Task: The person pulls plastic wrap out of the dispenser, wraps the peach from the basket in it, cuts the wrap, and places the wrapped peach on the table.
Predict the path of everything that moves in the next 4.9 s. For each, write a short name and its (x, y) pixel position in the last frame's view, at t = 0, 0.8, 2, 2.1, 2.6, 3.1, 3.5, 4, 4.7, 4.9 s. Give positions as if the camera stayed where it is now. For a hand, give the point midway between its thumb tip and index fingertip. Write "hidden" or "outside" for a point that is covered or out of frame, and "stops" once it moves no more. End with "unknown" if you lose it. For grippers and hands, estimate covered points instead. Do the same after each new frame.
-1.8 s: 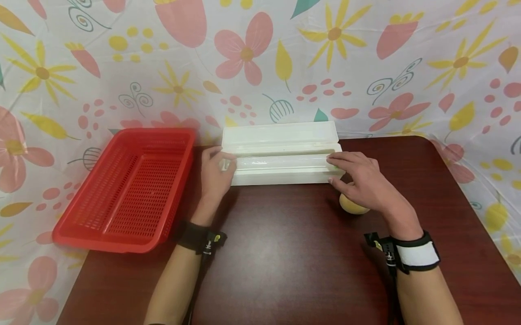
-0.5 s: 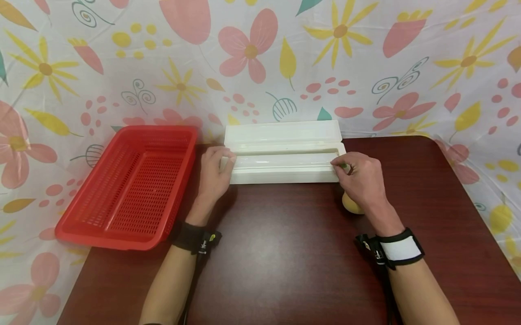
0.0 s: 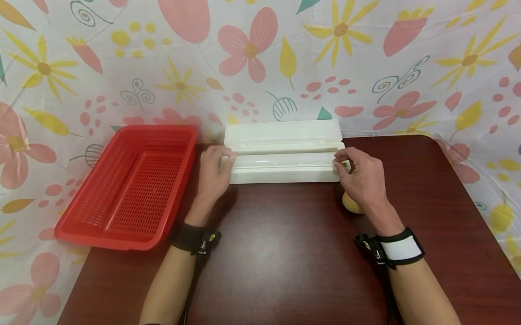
left hand: (241, 157) (238, 155) (236, 151) (235, 150) (234, 149) (232, 148) (230, 146) stops
right hand: (344, 160) (347, 155) (352, 151) (351, 150) (354, 149) (358, 146) (359, 145) (364, 144) (367, 143) (369, 142)

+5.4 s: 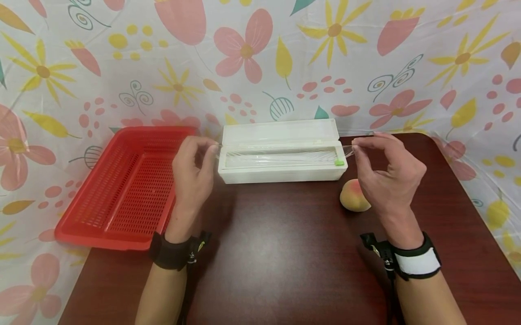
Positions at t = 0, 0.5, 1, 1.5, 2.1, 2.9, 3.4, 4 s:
left hand: (223, 144) (221, 144) (219, 143) (217, 144) (213, 144) (208, 147) (204, 150) (201, 153)
right hand: (367, 140) (370, 140) (372, 138) (375, 140) (381, 140) (391, 146) (397, 150) (405, 154)

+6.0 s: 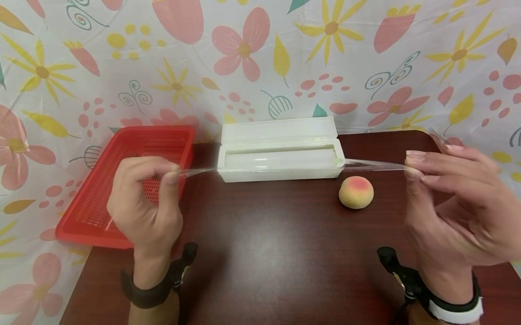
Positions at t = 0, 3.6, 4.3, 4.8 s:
clear plastic wrap: (288, 167) hidden hidden (289, 245)

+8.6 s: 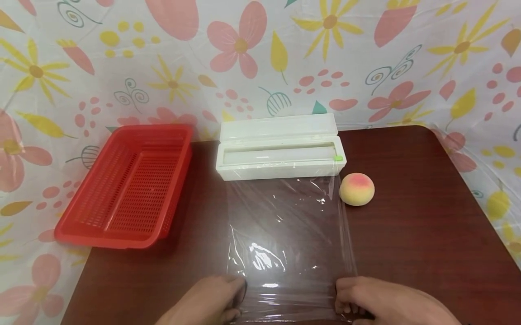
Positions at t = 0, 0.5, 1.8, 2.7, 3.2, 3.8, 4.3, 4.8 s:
left hand: (247, 311) (241, 315) (248, 258) (259, 235) stops
right hand: (359, 323) outside (357, 227) (362, 192) (359, 186) stops

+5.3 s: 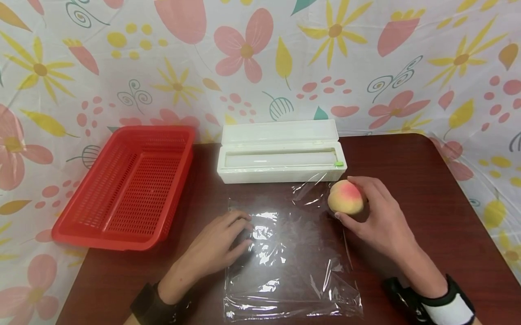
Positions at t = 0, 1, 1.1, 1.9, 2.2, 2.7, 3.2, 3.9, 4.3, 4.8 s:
yellow-pink peach: (346, 199) (319, 214) (315, 215) (301, 218) (296, 220) (292, 222) (291, 218) (289, 214) stops
left hand: (260, 238) (267, 233) (270, 230) (289, 217) (294, 215) (295, 217) (294, 217) (290, 215) (288, 213) (285, 213)
right hand: (351, 198) (322, 214) (319, 215) (303, 220) (299, 222) (295, 225) (299, 219) (301, 216) stops

